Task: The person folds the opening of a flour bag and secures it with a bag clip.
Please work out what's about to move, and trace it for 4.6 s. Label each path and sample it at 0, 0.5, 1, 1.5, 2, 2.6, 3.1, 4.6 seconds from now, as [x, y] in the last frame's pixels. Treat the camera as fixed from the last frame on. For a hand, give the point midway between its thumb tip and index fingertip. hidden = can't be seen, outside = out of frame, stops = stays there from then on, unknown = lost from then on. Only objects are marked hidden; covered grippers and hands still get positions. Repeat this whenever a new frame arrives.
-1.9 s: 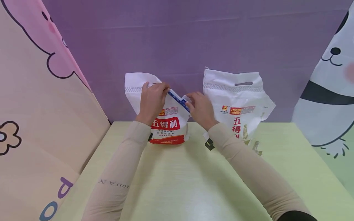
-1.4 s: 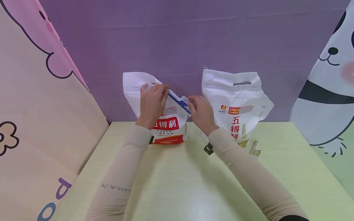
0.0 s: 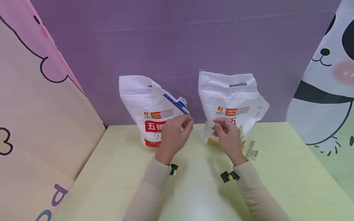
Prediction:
left hand: [188, 121] [198, 121] [210, 112] [221, 99] [226, 90] [231, 80] [236, 78] [237, 82]
right hand: [208, 122] [227, 118] [242, 114] [253, 110] [261, 108] [262, 108] [256, 109] [256, 108]

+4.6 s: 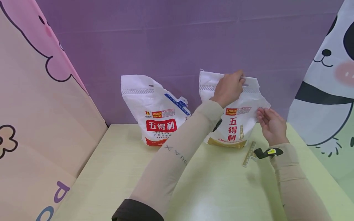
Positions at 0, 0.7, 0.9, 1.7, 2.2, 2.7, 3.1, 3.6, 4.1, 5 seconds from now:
left hand: [238, 82] [236, 83] [235, 83] [238, 86] [242, 89] [238, 89] [236, 87] stops
right hand: [257, 108] [257, 108] [257, 108] [262, 109] [256, 109] [255, 110] [255, 110] [253, 112] [252, 112] [242, 98]

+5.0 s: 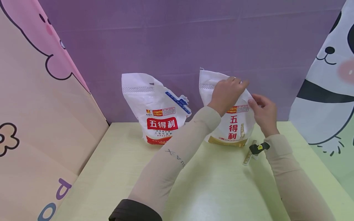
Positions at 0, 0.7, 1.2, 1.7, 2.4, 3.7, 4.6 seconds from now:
right hand: [243, 97] [243, 98] [244, 101] [248, 106] [253, 111] [254, 112] [255, 114]

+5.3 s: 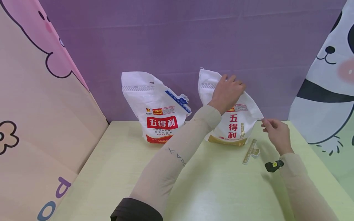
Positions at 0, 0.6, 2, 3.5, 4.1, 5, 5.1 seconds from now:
gold and white bag clip: [251, 152] [251, 152] [251, 152] [262, 143] [269, 127] [271, 114] [270, 112]
right hand: [256, 121] [253, 137] [251, 152] [261, 137] [267, 125] [271, 112] [271, 111]

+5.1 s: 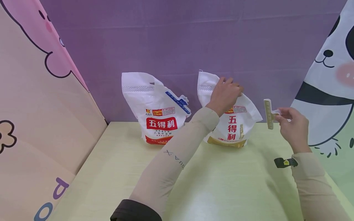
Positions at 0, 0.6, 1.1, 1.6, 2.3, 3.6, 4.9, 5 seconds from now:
gold and white bag clip: [269, 114] [266, 108] [262, 106] [260, 104] [256, 105] [253, 106] stops
right hand: [270, 113] [266, 107] [264, 103] [262, 102] [260, 103] [253, 104] stops

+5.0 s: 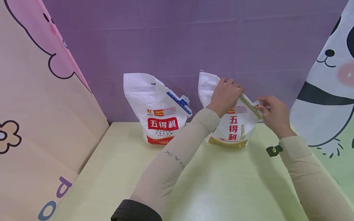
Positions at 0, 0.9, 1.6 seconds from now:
left hand: [234, 94] [236, 96] [237, 112]
right hand: [251, 104] [251, 104] [252, 113]

